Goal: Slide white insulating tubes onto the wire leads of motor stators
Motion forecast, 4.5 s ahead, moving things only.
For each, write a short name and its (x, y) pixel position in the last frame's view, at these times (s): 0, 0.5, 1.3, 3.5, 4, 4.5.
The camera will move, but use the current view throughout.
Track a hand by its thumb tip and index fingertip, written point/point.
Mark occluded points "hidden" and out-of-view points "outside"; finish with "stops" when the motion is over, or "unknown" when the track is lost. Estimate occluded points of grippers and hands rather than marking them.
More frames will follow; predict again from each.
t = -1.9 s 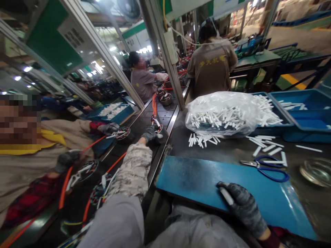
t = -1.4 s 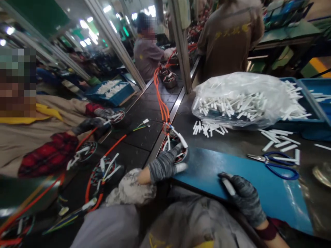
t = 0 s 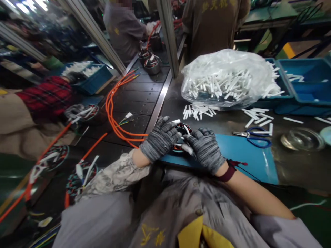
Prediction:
motor stator with several orange cables: (180, 138) (186, 141) (188, 141) (128, 123) (109, 115) (109, 115)
left hand: (176, 136)/(180, 136) (186, 143)/(188, 141) (197, 145)/(190, 136) (134, 123)/(130, 115) (185, 140)/(184, 132) (185, 140)/(186, 134)
right hand: (181, 145)/(183, 137) (199, 134)/(192, 130) (211, 112)/(210, 113) (215, 159)/(209, 153) unknown

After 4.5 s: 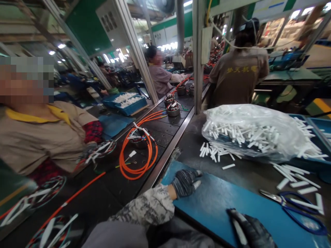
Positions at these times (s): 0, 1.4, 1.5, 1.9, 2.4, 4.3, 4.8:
right hand: (239, 223)/(231, 210) (236, 217)/(230, 207) (236, 217)/(230, 207) (236, 217)/(230, 207) (237, 217)/(230, 207) (236, 219)/(230, 208) (239, 220)/(231, 207)

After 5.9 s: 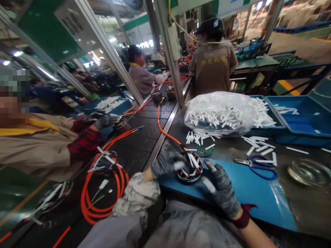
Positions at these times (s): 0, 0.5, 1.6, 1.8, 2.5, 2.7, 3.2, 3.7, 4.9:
motor stator with one orange cable: (189, 167) (187, 169) (184, 175) (186, 174) (192, 172) (193, 171) (192, 173) (191, 174) (192, 169)
right hand: (205, 176)/(205, 163) (210, 167)/(203, 160) unknown

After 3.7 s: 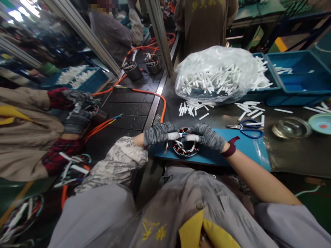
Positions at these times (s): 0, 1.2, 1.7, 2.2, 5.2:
left hand: (180, 135)/(177, 137) (173, 139)/(179, 138) (184, 146)/(185, 146) unknown
right hand: (184, 136)/(184, 137) (194, 147)/(193, 143) (198, 142)/(200, 137) (196, 140)/(199, 140) unknown

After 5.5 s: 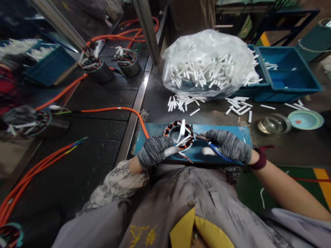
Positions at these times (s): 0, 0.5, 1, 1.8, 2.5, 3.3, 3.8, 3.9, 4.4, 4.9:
blue-handled scissors: (213, 145) (209, 146) (207, 146) (202, 134) (202, 135) (225, 128) (228, 127) stops
left hand: (177, 149)/(176, 144) (176, 149)/(175, 144) (177, 149)/(176, 144) (178, 148)/(176, 145) (178, 147)/(174, 145) (183, 142)/(180, 129) unknown
right hand: (202, 150)/(195, 137) (197, 147)/(195, 139) (195, 145)/(199, 139) (197, 139)/(191, 125) (197, 137)/(190, 126) (222, 128)/(222, 122) (192, 114)/(190, 114) (191, 114)/(191, 114) (227, 111)/(224, 110) (200, 130)/(195, 126)

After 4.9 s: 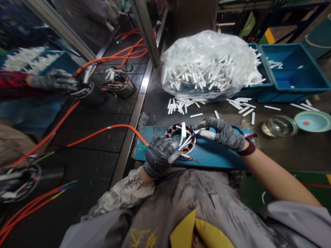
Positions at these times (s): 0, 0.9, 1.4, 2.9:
motor stator with one orange cable: (180, 139) (182, 139) (180, 139) (176, 134)
white insulating tube: (200, 130) (203, 137) (201, 138) (196, 125)
left hand: (178, 148)/(179, 146) (188, 144)/(182, 141) (184, 159)/(183, 141) (185, 142)/(187, 138)
right hand: (199, 134)/(195, 130) (198, 141)/(197, 137) unknown

